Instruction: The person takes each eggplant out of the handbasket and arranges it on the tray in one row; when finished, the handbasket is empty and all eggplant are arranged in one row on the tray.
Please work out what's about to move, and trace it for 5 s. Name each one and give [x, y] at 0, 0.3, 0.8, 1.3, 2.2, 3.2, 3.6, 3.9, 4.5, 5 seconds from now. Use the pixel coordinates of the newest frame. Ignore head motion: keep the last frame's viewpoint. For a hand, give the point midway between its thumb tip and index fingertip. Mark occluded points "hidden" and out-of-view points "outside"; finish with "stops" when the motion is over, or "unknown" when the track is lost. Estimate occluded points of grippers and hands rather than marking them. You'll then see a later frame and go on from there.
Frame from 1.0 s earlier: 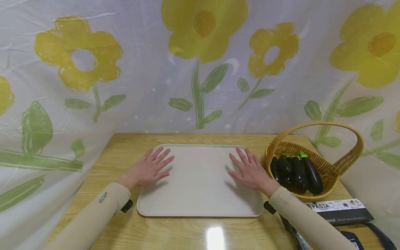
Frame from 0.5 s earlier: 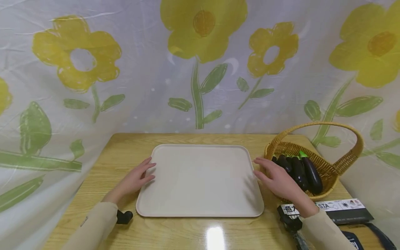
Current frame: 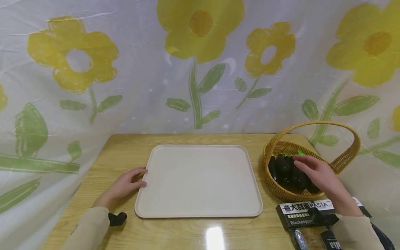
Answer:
dark purple eggplant: [298, 174] [298, 174] [298, 174] [296, 172] [294, 170] [296, 165] [295, 174] [292, 190] [250, 191] [203, 172]
right hand: [287, 158] [298, 152] [295, 152] [287, 160] [285, 164] [288, 158] [289, 169] [285, 183] [242, 185] [194, 168]

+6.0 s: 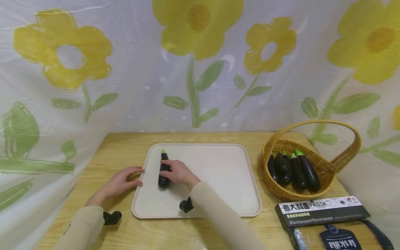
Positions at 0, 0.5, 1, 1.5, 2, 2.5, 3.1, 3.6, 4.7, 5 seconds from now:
right hand: [157, 165] [158, 168] [157, 168] [160, 168] [182, 170] [228, 175] [283, 156] [294, 149] [296, 162] [295, 163]

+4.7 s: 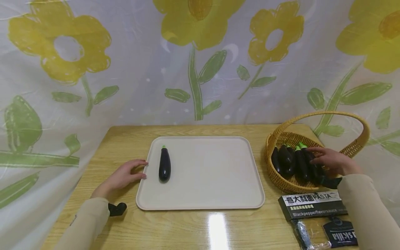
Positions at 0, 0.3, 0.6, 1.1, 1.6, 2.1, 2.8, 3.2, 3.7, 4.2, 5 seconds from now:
dark purple eggplant: [314, 164] [313, 164] [313, 164] [311, 160] [307, 157] [298, 167] [275, 177] [251, 175] [217, 166] [196, 164] [180, 162]
right hand: [301, 155] [299, 156] [299, 155] [297, 152] [296, 150] [289, 158] [266, 169] [243, 167] [209, 160] [188, 159] [172, 158]

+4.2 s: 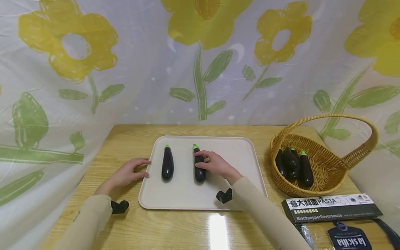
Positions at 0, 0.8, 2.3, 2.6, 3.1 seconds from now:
dark purple eggplant: [199, 165] [183, 162] [179, 163] stops
right hand: [191, 159] [175, 157] [183, 162] [205, 168] [272, 166]

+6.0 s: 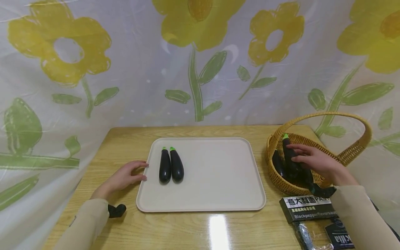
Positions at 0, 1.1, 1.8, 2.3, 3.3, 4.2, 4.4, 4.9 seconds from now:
dark purple eggplant: [291, 154] [298, 188] [242, 177] [205, 168] [189, 163] stops
right hand: [283, 151] [290, 183] [235, 173] [197, 165] [183, 162] [192, 164] [203, 166] [244, 164]

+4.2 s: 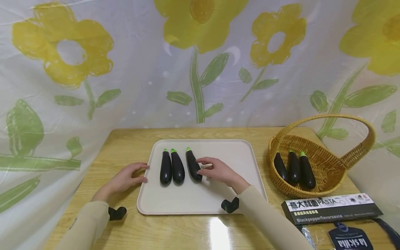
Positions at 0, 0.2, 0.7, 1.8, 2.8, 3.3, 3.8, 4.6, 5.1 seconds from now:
dark purple eggplant: [306, 172] [306, 172] [306, 172] [306, 172] [306, 172] [304, 171] [303, 167] [308, 171] [294, 193]
right hand: [193, 166] [205, 168] [246, 166] [308, 154] [296, 160] [295, 161] [293, 160] [296, 163] [282, 182]

